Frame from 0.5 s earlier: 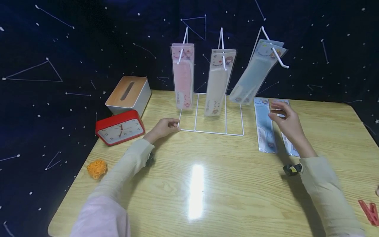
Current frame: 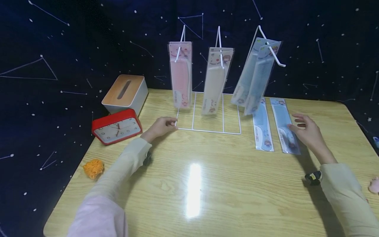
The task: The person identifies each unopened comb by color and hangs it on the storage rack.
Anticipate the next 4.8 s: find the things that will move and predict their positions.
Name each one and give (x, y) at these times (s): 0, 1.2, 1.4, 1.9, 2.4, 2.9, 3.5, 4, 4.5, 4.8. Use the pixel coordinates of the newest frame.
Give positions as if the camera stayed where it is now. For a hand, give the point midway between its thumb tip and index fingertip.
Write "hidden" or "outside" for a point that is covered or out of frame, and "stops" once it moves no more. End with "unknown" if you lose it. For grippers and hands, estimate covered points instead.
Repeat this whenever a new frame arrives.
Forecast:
packaged blue comb: (285, 125) (287, 130) (288, 130) (294, 125) (305, 114) (286, 116) (276, 111) (265, 92) (256, 80) (256, 80)
right hand: (293, 118) (287, 133) (292, 133) (301, 127) (308, 127) (292, 134) (282, 126) (268, 105) (262, 108) (266, 113)

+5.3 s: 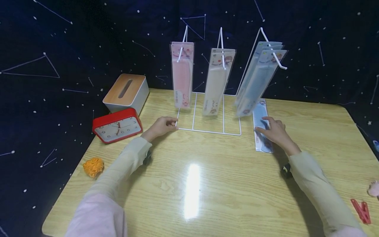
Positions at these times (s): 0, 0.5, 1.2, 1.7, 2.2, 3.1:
packaged blue comb: (262, 125) (261, 127) (270, 139) (290, 123) (276, 116) hidden
right hand: (263, 123) (264, 125) (274, 135) (296, 127) (284, 127) (268, 108)

